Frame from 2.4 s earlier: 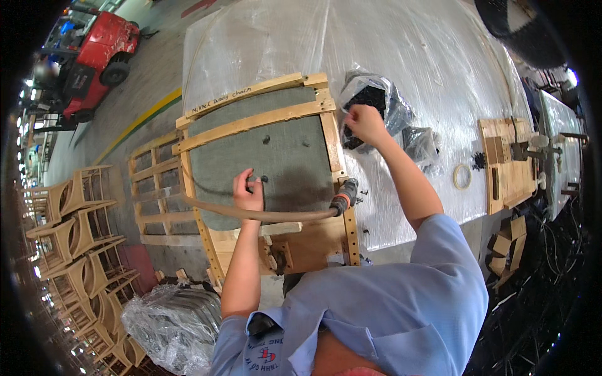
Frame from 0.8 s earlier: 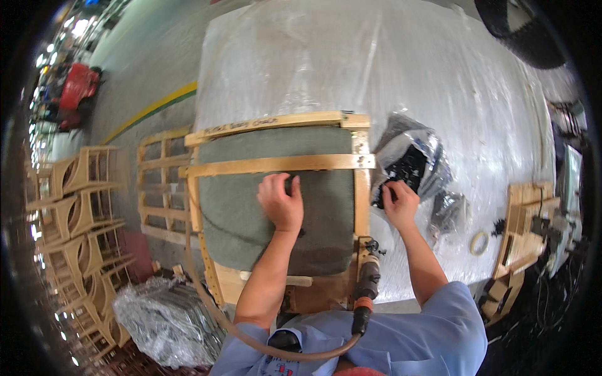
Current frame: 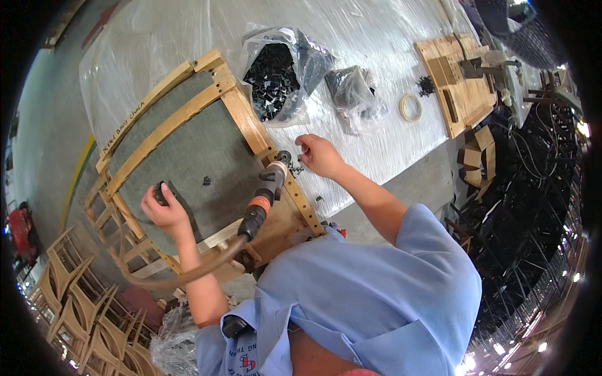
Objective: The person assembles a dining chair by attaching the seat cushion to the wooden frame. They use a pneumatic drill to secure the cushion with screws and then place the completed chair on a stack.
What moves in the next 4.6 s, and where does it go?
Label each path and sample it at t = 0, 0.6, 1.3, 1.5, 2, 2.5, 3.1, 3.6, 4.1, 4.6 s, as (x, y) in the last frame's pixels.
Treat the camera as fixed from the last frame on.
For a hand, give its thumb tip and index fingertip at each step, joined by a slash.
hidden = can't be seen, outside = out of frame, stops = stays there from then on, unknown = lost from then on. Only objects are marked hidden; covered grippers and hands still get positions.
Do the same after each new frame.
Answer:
pneumatic drill with orange collar: (268, 188) (268, 188) (268, 188) (268, 188) (268, 188) (264, 189) (199, 300) (93, 329) outside (191, 348)
small black metal bracket: hidden (209, 183) (189, 170) stops
left hand: (162, 186)/(154, 186) (213, 180)/(205, 173) (191, 164)/(183, 159) (196, 177)/(191, 171) (227, 201)/(243, 200) (205, 199)/(210, 188) (208, 197)/(211, 193) (212, 199)/(216, 193) (208, 199)/(212, 197) (204, 196)/(211, 197)
right hand: (303, 157)/(302, 144) (298, 156)/(296, 152) (298, 147)/(300, 142) (305, 143)/(307, 139) (255, 216)/(253, 207) (285, 178)/(282, 143) (232, 242)/(210, 217) (110, 285)/(110, 271) (288, 325)/(249, 307) (248, 233)/(243, 200)

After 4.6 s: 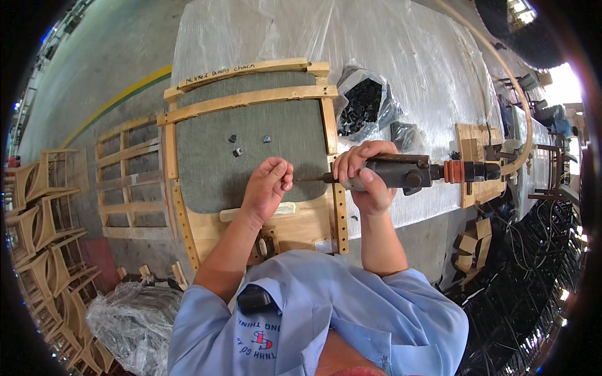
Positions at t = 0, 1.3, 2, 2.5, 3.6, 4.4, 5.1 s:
pneumatic drill with orange collar: (400, 173) (410, 176) (409, 181) (394, 169) (357, 79) (369, 81) (384, 88)
small black metal bracket: (266, 139) (266, 139) (266, 139) (266, 139) (296, 102) (296, 112) (297, 113)
small black screw: hidden (287, 174) (286, 175) (298, 146) (312, 105) (317, 108) (324, 112)
left hand: (282, 162)/(286, 167) (281, 171)/(288, 168) (278, 170)/(285, 173) (283, 156)/(292, 155) (294, 111)/(294, 107) (295, 118)/(292, 114) (294, 118)/(290, 116)
right hand: (365, 175)/(369, 151) (384, 173)/(383, 147) (376, 177)/(376, 150) (364, 173)/(376, 148) (355, 128)/(364, 111) (358, 130)/(368, 113) (363, 136)/(375, 119)

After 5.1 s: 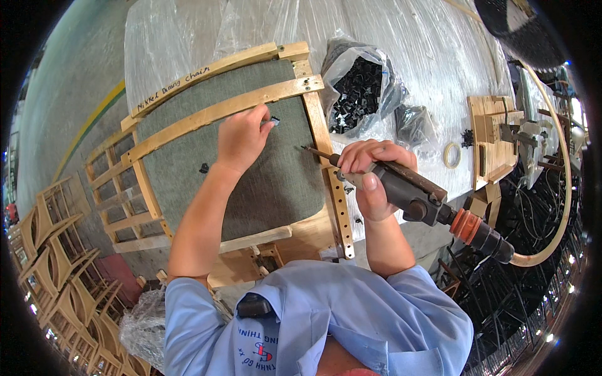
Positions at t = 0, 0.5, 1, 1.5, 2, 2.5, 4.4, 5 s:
pneumatic drill with orange collar: (409, 191) (405, 189) (405, 187) (406, 187) (398, 141) (330, 83) (308, 84) (296, 62)
small black metal bracket: (274, 120) (274, 108) (272, 107) (272, 107) (272, 107) hidden hidden (269, 108)
small black screw: (304, 147) (295, 147) (296, 147) (296, 147) (290, 122) hidden hidden hidden
left hand: (271, 124)/(267, 123) (273, 109)/(268, 108) (272, 105)/(264, 88) (273, 104)/(266, 85) (268, 105)/(264, 85) (271, 102)/(264, 95) (266, 100)/(262, 102) (251, 164)/(256, 154)
right hand: (362, 177)/(380, 151) (354, 172)/(370, 146) (356, 170)/(371, 143) (357, 172)/(371, 144) (337, 123)/(352, 96) (273, 87)/(281, 66) (251, 88)/(256, 81) (261, 78)/(262, 71)

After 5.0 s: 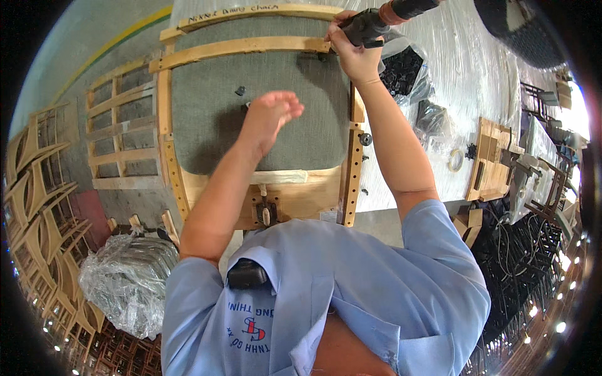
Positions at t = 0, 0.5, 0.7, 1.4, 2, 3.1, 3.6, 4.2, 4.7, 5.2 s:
pneumatic drill with orange collar: (367, 26) (466, 168) (454, 187) (459, 209) (444, 188) (379, 96) (376, 90) (380, 92) (375, 91) (338, 28)
small black metal bracket: (247, 106) (247, 106) (247, 106) (247, 106) (247, 106) hidden (258, 57) stops
small black screw: hidden hidden hidden hidden (297, 161) (263, 99) (264, 96) (267, 95) (268, 88) (248, 49)
left hand: (289, 101)/(293, 95) (280, 138)/(281, 135) (294, 140)/(291, 141) (298, 148)/(305, 143) (290, 154)/(299, 162) (258, 60)/(255, 59) (259, 55)/(255, 43) (262, 56)/(254, 41) (256, 54)/(253, 40) (257, 52)/(254, 43)
right hand: (333, 27)/(336, 22) (437, 157)/(442, 121) (420, 180)/(424, 147) (428, 197)/(441, 167) (410, 186)/(415, 152) (339, 100)/(347, 74) (338, 94)/(346, 69) (342, 95)/(349, 70) (337, 94)/(347, 67) (290, 26)/(299, 10)

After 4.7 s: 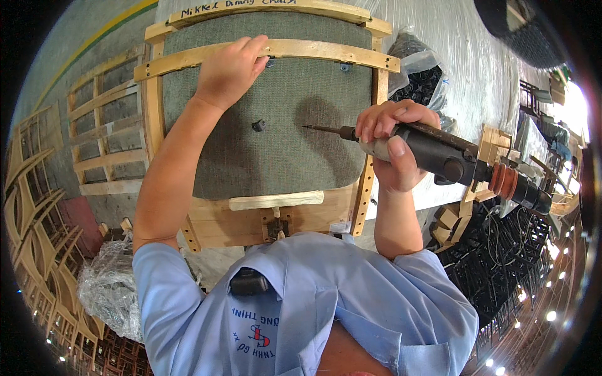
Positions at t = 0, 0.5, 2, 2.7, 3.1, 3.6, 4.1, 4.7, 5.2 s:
pneumatic drill with orange collar: (435, 153) (413, 71) (325, 26) (312, 25) (318, 22) (313, 16) outside (428, 254) (456, 269)
small black screw: (307, 126) (282, 69) hidden hidden hidden hidden hidden hidden hidden
small black screw: hidden hidden hidden hidden hidden hidden hidden (228, 184) (313, 210)
left hand: (267, 58)/(264, 41) (268, 56)/(265, 44) (266, 55)/(258, 53) (265, 53)/(261, 48) (268, 55)/(263, 46) (213, 121)/(221, 116) (207, 165)/(215, 164) (222, 186)/(225, 185) (300, 212)/(307, 213)
right hand: (393, 147)/(405, 112) (348, 50)/(359, 27) (258, 34)/(266, 16) (260, 30)/(262, 16) (266, 29)/(267, 16) (268, 29)/(274, 18) (263, 16)/(270, 9) (389, 276)/(407, 258) (444, 283)/(456, 268)

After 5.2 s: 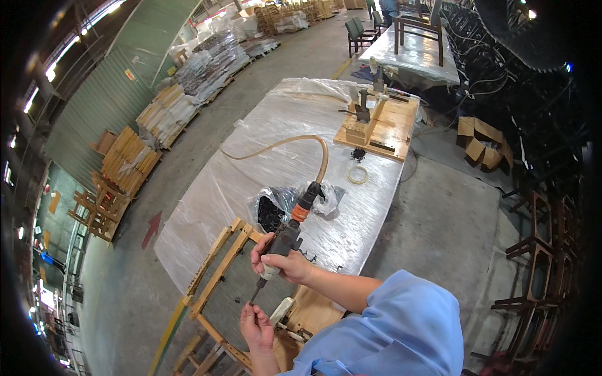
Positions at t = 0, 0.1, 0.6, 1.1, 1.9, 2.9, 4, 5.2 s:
pneumatic drill with orange collar: (284, 243) (283, 241) (277, 250) (258, 264) (253, 251) (248, 261) (219, 275) (182, 285)
small black metal bracket: (237, 300) (237, 300) (237, 300) (237, 300) (241, 301) (235, 310) (208, 304) hidden
small black screw: (250, 303) (248, 302) (245, 300) (241, 312) (232, 288) (233, 299) (221, 308) (188, 310)
left hand: (244, 307)/(249, 305) (243, 304)/(248, 303) (237, 302)/(241, 301) (234, 311)/(239, 311) (245, 303)/(238, 301) (233, 318)/(230, 316) (208, 304)/(206, 306) (208, 302)/(204, 301)
right hand: (263, 260)/(260, 250) (263, 259)/(260, 249) (255, 266)/(254, 255) (240, 283)/(237, 274) (246, 259)/(246, 246) (243, 270)/(240, 258) (220, 283)/(217, 271) (183, 294)/(179, 290)

